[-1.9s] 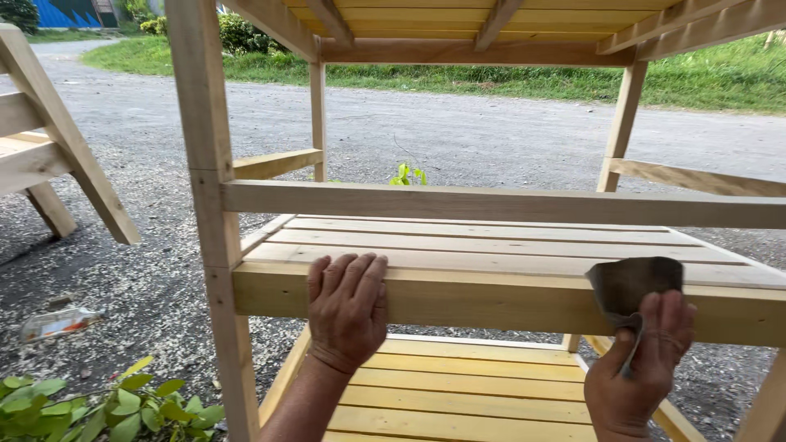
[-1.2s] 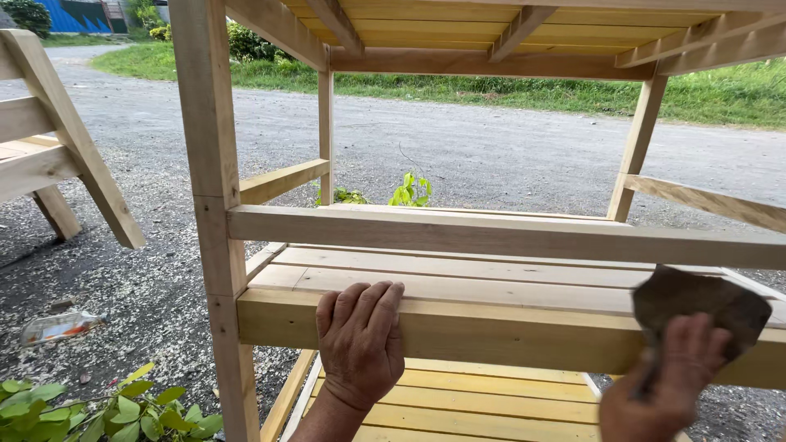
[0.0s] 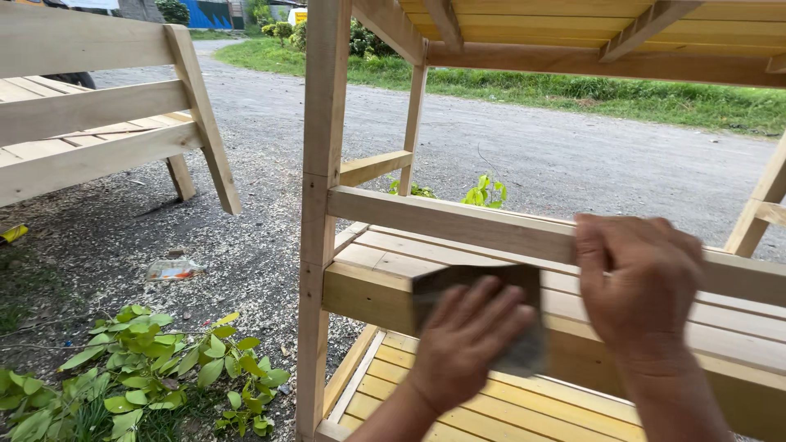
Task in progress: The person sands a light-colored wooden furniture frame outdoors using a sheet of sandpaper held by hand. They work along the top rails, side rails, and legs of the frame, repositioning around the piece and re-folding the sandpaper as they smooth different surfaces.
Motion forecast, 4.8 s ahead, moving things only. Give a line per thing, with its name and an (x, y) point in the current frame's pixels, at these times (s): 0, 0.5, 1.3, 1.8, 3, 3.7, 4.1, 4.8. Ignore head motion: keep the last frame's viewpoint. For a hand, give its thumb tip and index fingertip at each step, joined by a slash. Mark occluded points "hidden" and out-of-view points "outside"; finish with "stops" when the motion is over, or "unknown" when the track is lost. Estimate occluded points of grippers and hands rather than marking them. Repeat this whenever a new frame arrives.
dark sandpaper sheet: (479, 316) (515, 322) (689, 362) (473, 326) (563, 351) (362, 285) (376, 286) (311, 264)
left hand: (484, 335)/(523, 305) (532, 351)/(558, 322) (700, 432)/(755, 401) (493, 354)/(535, 333) (579, 389)/(633, 366) (392, 304)/(399, 268) (404, 307)/(407, 272) (343, 270)/(334, 233)
right hand: (568, 221)/(573, 225) (583, 232)/(599, 247) (622, 270)/(606, 250) (625, 253)/(610, 242) (620, 238)/(604, 238) (601, 222)/(587, 232) (522, 214)/(515, 225) (531, 212)/(525, 221)

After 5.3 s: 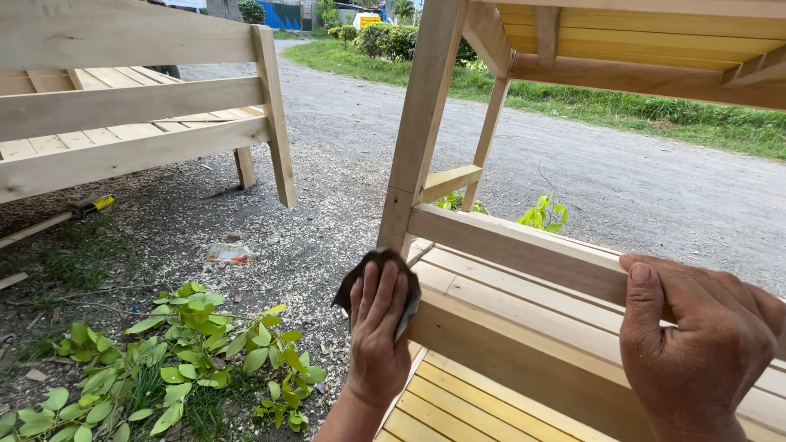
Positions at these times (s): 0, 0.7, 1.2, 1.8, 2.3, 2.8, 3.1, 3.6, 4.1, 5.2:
dark sandpaper sheet: (377, 291) (379, 264) (390, 292) (398, 277) (365, 249) (451, 207) (592, 253) (388, 229) (409, 206) (428, 129)
left hand: (409, 300)/(407, 261) (402, 280)/(401, 243) (419, 305)/(435, 270) (434, 283)/(424, 252) (403, 258)/(401, 219) (500, 226)/(520, 190) (601, 280)/(645, 244) (420, 243)/(412, 201) (450, 214)/(446, 166) (470, 143)/(460, 89)
right hand: (646, 272)/(631, 273) (625, 268)/(625, 271) (613, 264)/(622, 282) (617, 267)/(622, 281) (609, 266)/(617, 279) (623, 268)/(622, 283) (661, 284)/(665, 238) (625, 260)/(614, 267) (598, 253)/(611, 265) (498, 244)/(553, 269)

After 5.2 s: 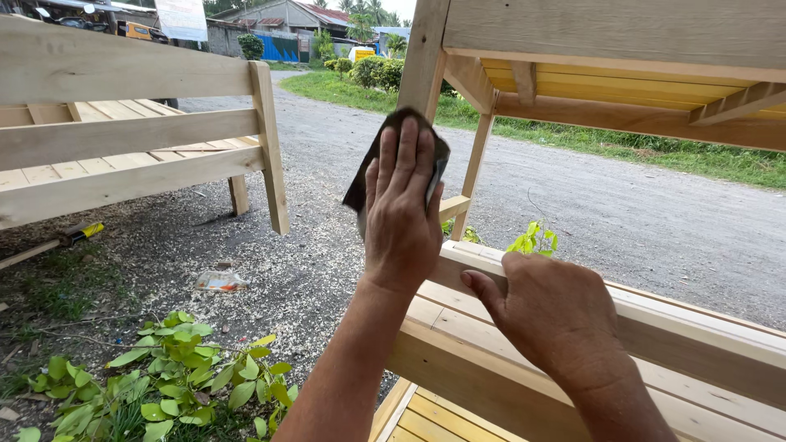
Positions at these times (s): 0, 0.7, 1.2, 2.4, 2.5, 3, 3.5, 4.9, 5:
dark sandpaper sheet: (397, 168) (412, 99) (407, 114) (398, 48) (395, 32) outside outside outside outside
left hand: (437, 181)/(425, 132) (458, 107)/(446, 53) (449, 125)/(441, 74) outside (470, 2)/(464, 20) outside outside outside outside
right hand: (466, 278)/(521, 301) (464, 276)/(520, 299) (460, 278)/(517, 300) (460, 286)/(513, 303) (460, 285)/(514, 303) (458, 285)/(500, 286) (451, 286)/(490, 294) outside outside

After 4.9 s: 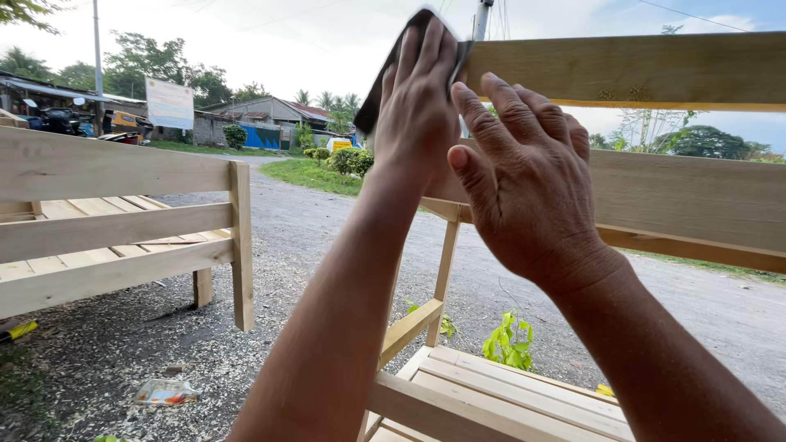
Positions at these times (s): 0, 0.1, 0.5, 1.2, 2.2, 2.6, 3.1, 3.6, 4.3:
dark sandpaper sheet: (409, 76) (395, 123) (403, 97) (393, 98) (386, 121) (362, 280) (359, 298) (352, 293) (359, 255)
left hand: (463, 73)/(447, 31) (445, 119)/(431, 76) (453, 97)/(438, 55) (440, 98)/(431, 59) (427, 120)/(417, 80) (399, 280)/(409, 238) (395, 311)/(387, 304) (388, 316)/(378, 318) (386, 288)/(389, 289)
right hand: (456, 153)/(467, 88) (461, 145)/(474, 90) (486, 137)/(500, 83) (478, 125)/(484, 108) (468, 134)/(469, 135) (458, 140)/(459, 142) (405, 209)/(395, 189) (423, 257)/(405, 220) (426, 260)/(412, 228)

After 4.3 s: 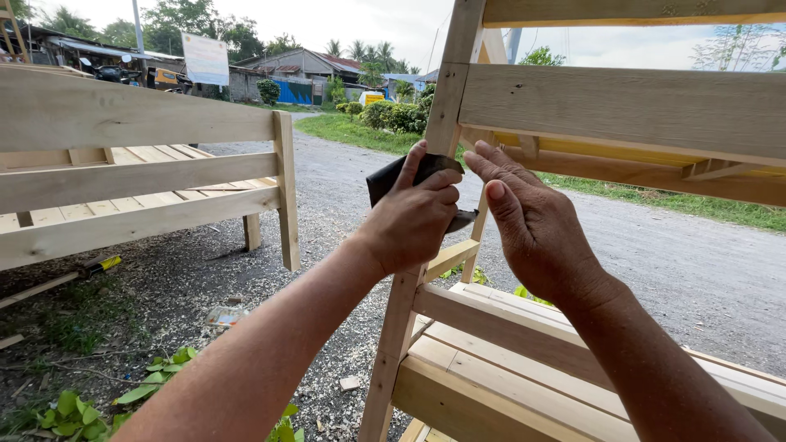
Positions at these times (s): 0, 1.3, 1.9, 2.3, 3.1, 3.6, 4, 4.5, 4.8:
dark sandpaper sheet: (415, 190) (403, 204) (410, 197) (399, 240) (417, 116) (386, 313) (388, 318) (390, 311) (397, 248)
left hand: (443, 222)/(444, 224) (438, 243)/(436, 249) (445, 212)/(440, 165) (423, 250)/(404, 210) (417, 142)/(426, 150) (403, 335)/(394, 290) (419, 330)/(409, 287) (420, 322)/(407, 277) (423, 289)/(409, 247)
right hand: (493, 186)/(474, 159) (473, 218)/(459, 189) (479, 237)/(474, 199) (452, 264)/(447, 228) (478, 246)/(452, 228) (485, 246)/(457, 228) (486, 249)/(453, 236) (477, 255)/(443, 244) (475, 271)/(438, 247)

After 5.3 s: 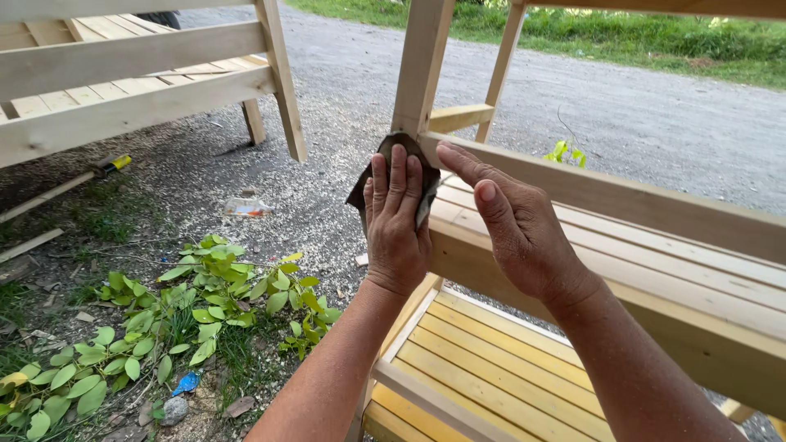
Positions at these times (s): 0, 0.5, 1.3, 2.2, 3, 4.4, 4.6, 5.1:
dark sandpaper sheet: (394, 182) (384, 228) (374, 237) (358, 279) (364, 229) (372, 185) (366, 243) (359, 266)
left hand: (416, 213)/(406, 171) (412, 261)/(396, 221) (405, 240)/(392, 204) (377, 279)/(374, 251) (375, 257)/(372, 229) (385, 210)/(379, 183) (385, 247)/(394, 222) (381, 275)/(369, 268)
right hand: (479, 185)/(445, 154) (494, 257)/(471, 214) (449, 226)/(451, 213) (431, 198)/(435, 188) (416, 199)/(422, 184) (406, 193)/(401, 177) stops

